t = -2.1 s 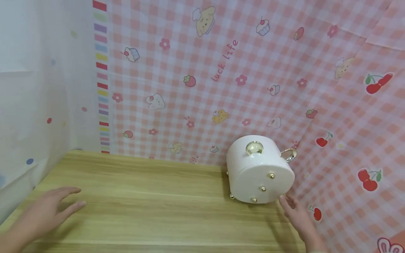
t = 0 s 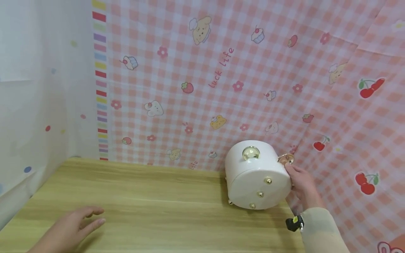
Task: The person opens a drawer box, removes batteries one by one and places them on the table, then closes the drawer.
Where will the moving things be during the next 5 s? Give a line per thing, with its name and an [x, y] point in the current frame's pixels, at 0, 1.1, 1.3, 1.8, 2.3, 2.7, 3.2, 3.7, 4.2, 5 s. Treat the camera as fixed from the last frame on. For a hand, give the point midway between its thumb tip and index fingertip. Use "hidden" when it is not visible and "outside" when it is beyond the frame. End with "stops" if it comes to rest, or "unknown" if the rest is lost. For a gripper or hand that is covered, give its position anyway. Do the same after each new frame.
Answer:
white drawer box with gold ears: [258, 175] [242, 175] [237, 174] [226, 174] [211, 173] [197, 172] [185, 171] [181, 169] stops
white drawer with gold knob: [266, 179] [249, 178] [245, 178] [232, 178] [216, 177] [201, 175] [188, 173] [184, 171] stops
left hand: [109, 211] [111, 211] [111, 212] [112, 212] [112, 213] [114, 212] [114, 212] [117, 212] [119, 211] [157, 144]
right hand: [281, 162] [265, 161] [261, 160] [250, 161] [236, 159] [222, 159] [214, 160] [208, 153] [206, 155] [214, 155]

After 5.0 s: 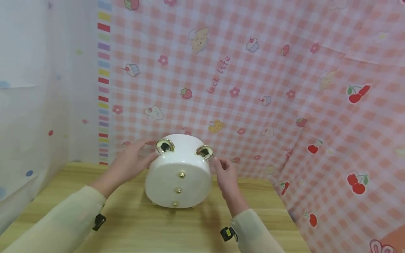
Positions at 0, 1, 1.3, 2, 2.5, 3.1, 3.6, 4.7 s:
left hand: [157, 147] [168, 147] stops
right hand: [212, 157] [181, 175] [180, 174] [178, 175] [178, 175] [179, 176] [178, 178] [178, 185]

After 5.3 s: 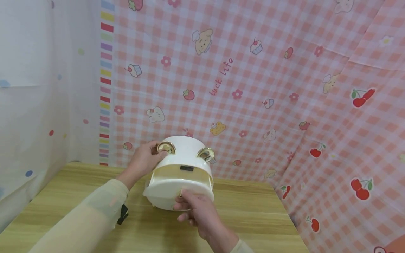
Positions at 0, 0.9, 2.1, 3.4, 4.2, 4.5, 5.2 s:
right hand: [179, 192] [178, 198] [180, 205] [187, 188] [184, 192] [187, 193] [188, 194]

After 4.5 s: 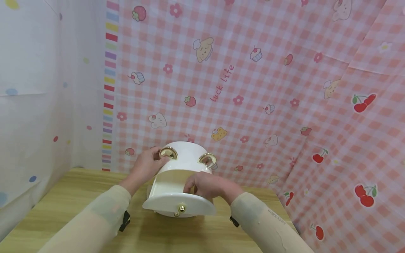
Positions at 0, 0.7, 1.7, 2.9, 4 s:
black and orange battery: hidden hidden hidden [234, 187] [227, 223]
right hand: [189, 198] [190, 199] [194, 194] [229, 186] [224, 217]

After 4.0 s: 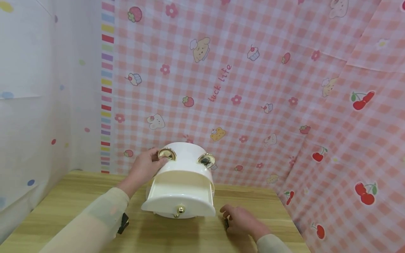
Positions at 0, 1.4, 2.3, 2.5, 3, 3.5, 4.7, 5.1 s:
right hand: [224, 217] [223, 219] [223, 221] [222, 218] [229, 198] [225, 194] [183, 188] [180, 193]

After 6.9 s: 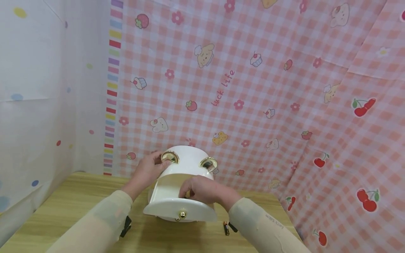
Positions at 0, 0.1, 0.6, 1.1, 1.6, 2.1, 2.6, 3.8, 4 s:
dark blue battery: hidden hidden hidden hidden [190, 197] [191, 197] [192, 197] [201, 188] [212, 177]
right hand: [183, 198] [184, 198] [186, 200] [186, 197] [189, 195] [188, 195] [189, 197] [199, 189] [208, 176]

